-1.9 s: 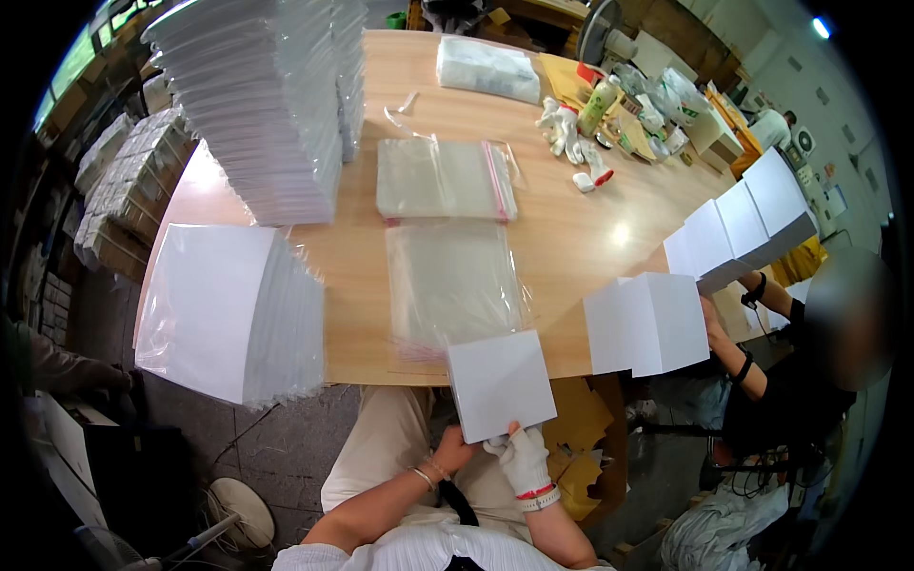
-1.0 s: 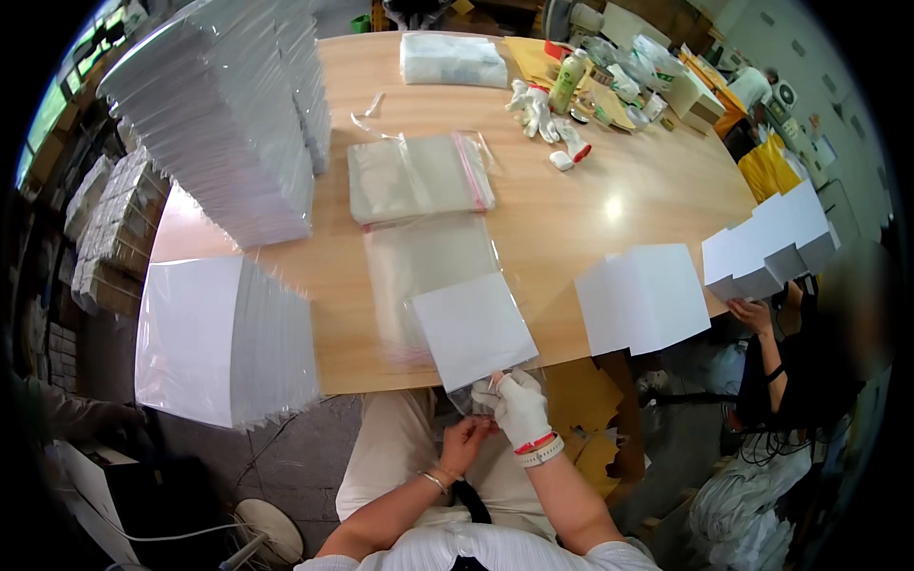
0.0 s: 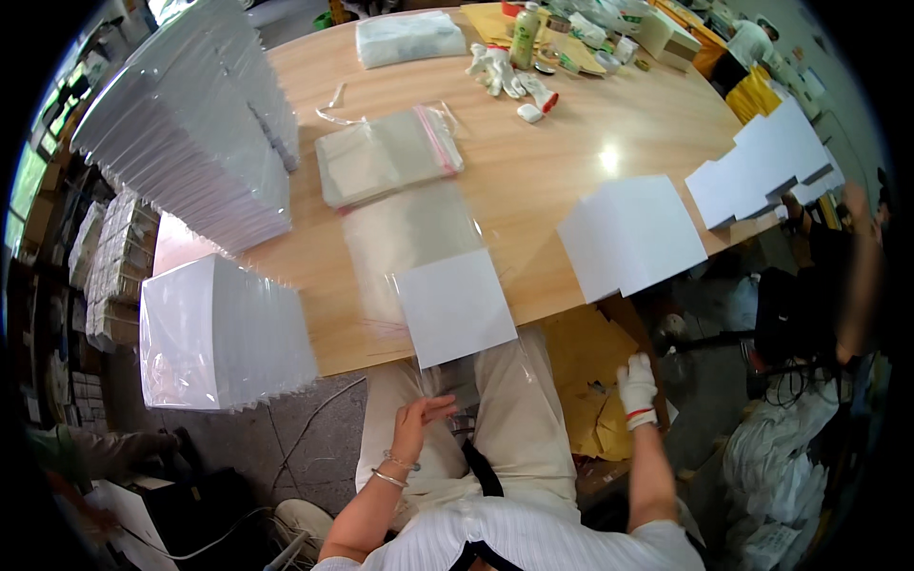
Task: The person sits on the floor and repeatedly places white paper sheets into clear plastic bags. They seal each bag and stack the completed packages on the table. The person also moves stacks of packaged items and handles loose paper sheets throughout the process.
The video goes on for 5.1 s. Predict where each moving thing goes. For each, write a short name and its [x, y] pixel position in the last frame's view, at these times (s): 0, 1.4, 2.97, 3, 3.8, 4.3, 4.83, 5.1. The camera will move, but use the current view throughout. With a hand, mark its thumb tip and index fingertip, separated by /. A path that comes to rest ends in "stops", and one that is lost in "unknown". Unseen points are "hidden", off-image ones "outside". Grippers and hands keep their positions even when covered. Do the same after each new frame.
white paper bundle: [456, 307] [458, 306] [168, 333] stops
clear plastic bag: [458, 318] [458, 306] [168, 333] stops
white paper bundle: [651, 233] [651, 233] [652, 218] [655, 217] [654, 251] [656, 284] [640, 373] [636, 391]
yellow divider sheet: hidden hidden [629, 263] [629, 263] [622, 201] [625, 213] [543, 314] hidden
left hand: [424, 402]/[443, 400] [419, 344]/[420, 348] [622, 315]/[641, 295] [622, 315]/[640, 293] [414, 317]/[413, 310] [413, 294]/[415, 285] [526, 340]/[533, 314] [560, 351]/[566, 344]
right hand: [605, 373]/[606, 364] [514, 322]/[519, 309] [652, 290]/[660, 275] [653, 291]/[661, 276] [695, 290]/[670, 288] [681, 345]/[686, 305] [668, 413]/[656, 376] [668, 427]/[654, 391]

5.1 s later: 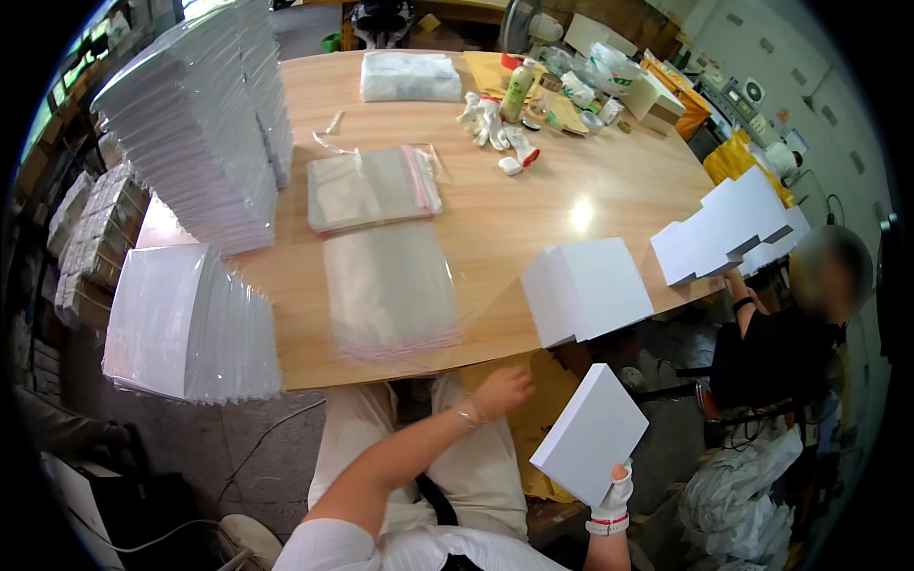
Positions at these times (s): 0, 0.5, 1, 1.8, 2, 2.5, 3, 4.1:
white paper bundle: [591, 434] [496, 391] [452, 372] [460, 320] [459, 321] [477, 356] [467, 390] [443, 325]
clear plastic bag: [391, 291] [391, 291] [392, 283] [390, 281] [388, 282] [429, 315] [440, 351] [442, 330]
left hand: [520, 396]/[527, 390] [394, 332]/[393, 325] [398, 317]/[399, 307] [387, 305]/[375, 294] [397, 303]/[395, 313] [421, 362]/[405, 334] [461, 407]/[462, 395] [458, 416]/[457, 411]
right hand: [622, 468]/[609, 437] [542, 415]/[526, 395] [491, 385]/[482, 372] [499, 333]/[491, 333] [498, 335]/[492, 336] [500, 387]/[492, 386] [491, 422]/[483, 418] [462, 367]/[458, 366]

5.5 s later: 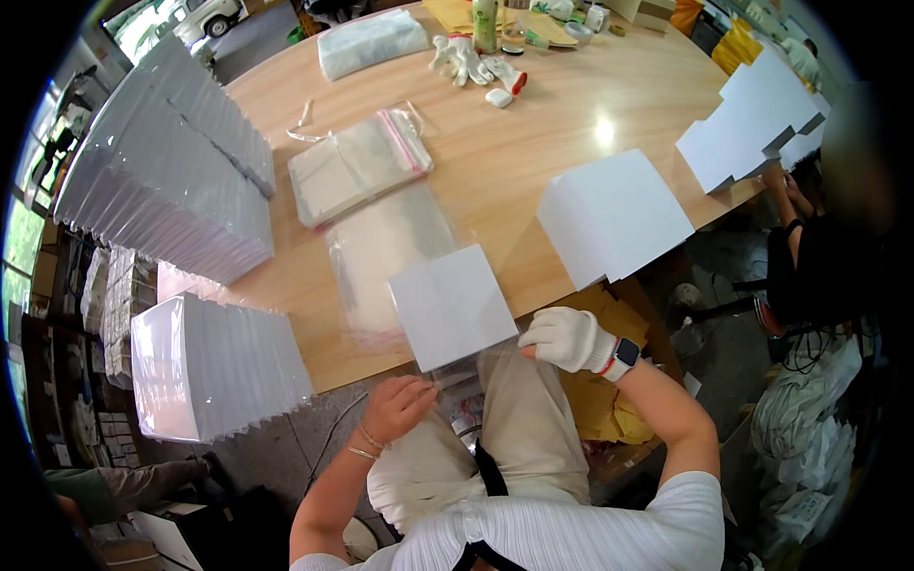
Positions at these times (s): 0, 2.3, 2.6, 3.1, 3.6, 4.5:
white paper bundle: [453, 307] [151, 375] stops
clear plastic bag: [456, 317] [151, 375] stops
white paper bundle: [631, 213] [631, 208] [637, 209] [623, 260] [623, 255] [619, 350]
clear plastic bag: [386, 254] [386, 254] [386, 254] [386, 254] [386, 254] [454, 237]
left hand: [428, 400]/[436, 392] [522, 413]/[529, 396] [524, 392]/[532, 377] [590, 303]/[615, 302] [590, 302]/[595, 290] [490, 262]/[488, 259]
right hand: [536, 352]/[537, 349] [636, 284]/[647, 267] [656, 284]/[663, 264] [621, 340]/[629, 322] [665, 317]/[647, 313] [659, 382]/[653, 348]

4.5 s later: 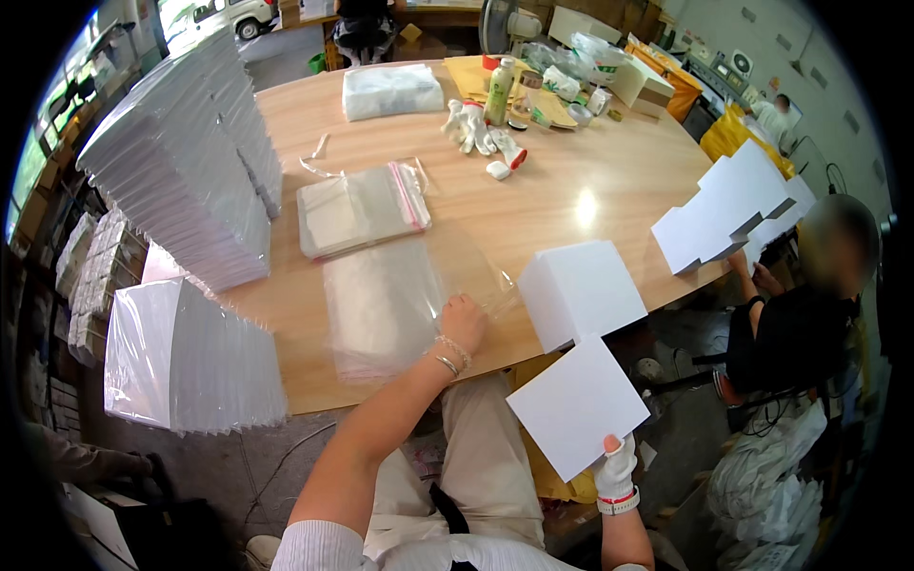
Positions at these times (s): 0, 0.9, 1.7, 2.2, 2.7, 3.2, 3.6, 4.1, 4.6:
white paper bundle: [578, 407] [449, 416] [463, 369] [458, 377] [451, 399] [445, 390] [429, 339] [430, 340] [430, 346]
clear plastic bag: [443, 293] [385, 314] [383, 311] [392, 326] [423, 353] [436, 364] [430, 344] [428, 351] [430, 357]
left hand: [468, 320]/[467, 317] [398, 358]/[397, 348] [406, 385]/[386, 363] [433, 387]/[422, 372] [448, 429]/[446, 422] [453, 435]/[453, 426] [459, 433]/[463, 427] [425, 429]/[437, 430] [397, 433]/[414, 433]
right hand: [614, 436]/[610, 409] [497, 408]/[486, 402] [510, 378]/[501, 372] [496, 398]/[487, 391] [487, 427]/[480, 423] [476, 422]/[467, 424] [475, 381]/[465, 382] [447, 425]/[449, 419] [566, 433]/[567, 426]

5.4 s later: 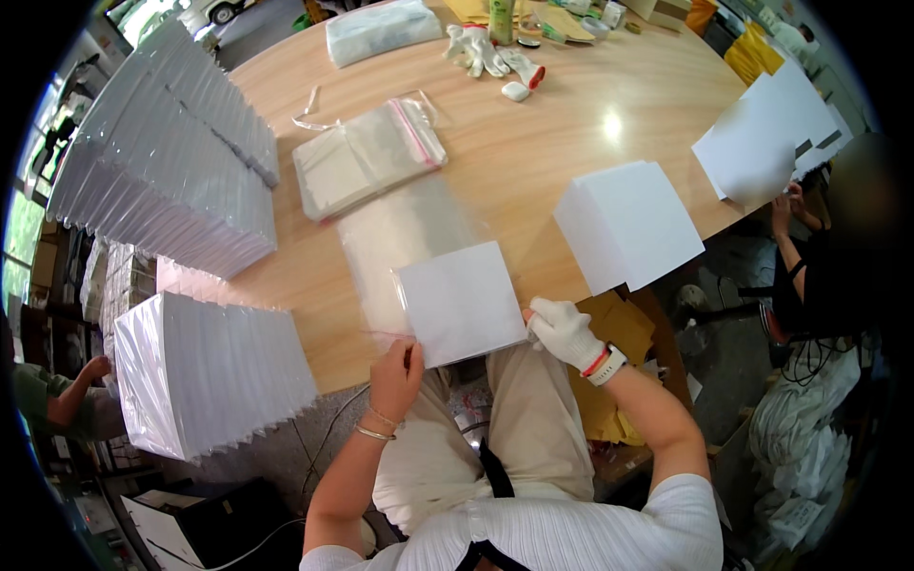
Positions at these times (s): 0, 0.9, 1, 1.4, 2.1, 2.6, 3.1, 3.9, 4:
white paper bundle: [461, 304] [451, 271] [432, 281] [114, 407] [141, 384] stops
clear plastic bag: [461, 304] [451, 271] [432, 281] [114, 407] [141, 384] stops
clear plastic bag: [398, 237] [398, 237] [398, 237] [398, 237] [398, 237] [398, 237] [398, 237] [414, 260] [414, 260]
left hand: [421, 354]/[416, 354] [403, 318]/[394, 310] [383, 341]/[367, 317] [120, 400]/[117, 372] [144, 431]/[152, 376] [363, 422]/[347, 396] [454, 367]/[437, 340] [437, 298]/[434, 291] [437, 298]/[435, 291]
right hand: [532, 323]/[536, 328] [518, 297]/[515, 284] [514, 303]/[507, 270] [187, 382]/[176, 347] [188, 249]/[189, 252] [475, 293]/[487, 269] [599, 307]/[603, 297] [693, 238]/[682, 235] [694, 245]/[683, 237]

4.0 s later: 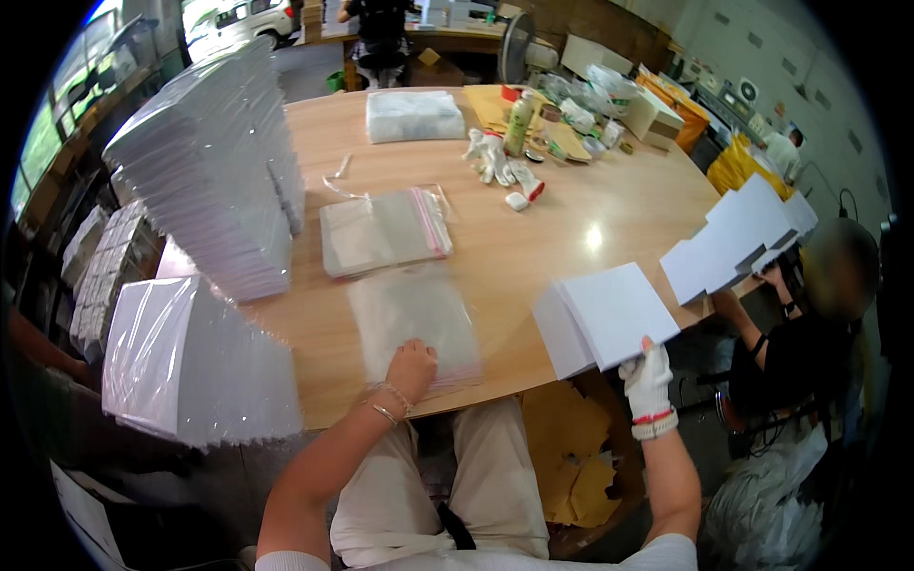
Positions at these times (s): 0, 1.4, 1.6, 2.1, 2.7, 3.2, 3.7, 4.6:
white paper bundle: [620, 313] [478, 402] [466, 385] [485, 378] [481, 419] [468, 411] [467, 401] [452, 371]
clear plastic bag: [414, 328] [414, 327] [414, 323] [414, 329] [436, 356] [441, 361] [458, 375] [454, 379]
left hand: [424, 366]/[423, 360] [407, 337]/[408, 367] [406, 339]/[407, 365] [422, 378]/[422, 374] [450, 431]/[449, 421] [469, 455]/[470, 445] [472, 463]/[472, 457] [419, 451]/[439, 450]
right hand: [649, 338]/[641, 332] [524, 396]/[506, 389] [514, 388]/[499, 383] [524, 391]/[514, 384] [511, 447]/[504, 442] [491, 448]/[483, 445] [487, 437]/[482, 436] [487, 458]/[492, 453]

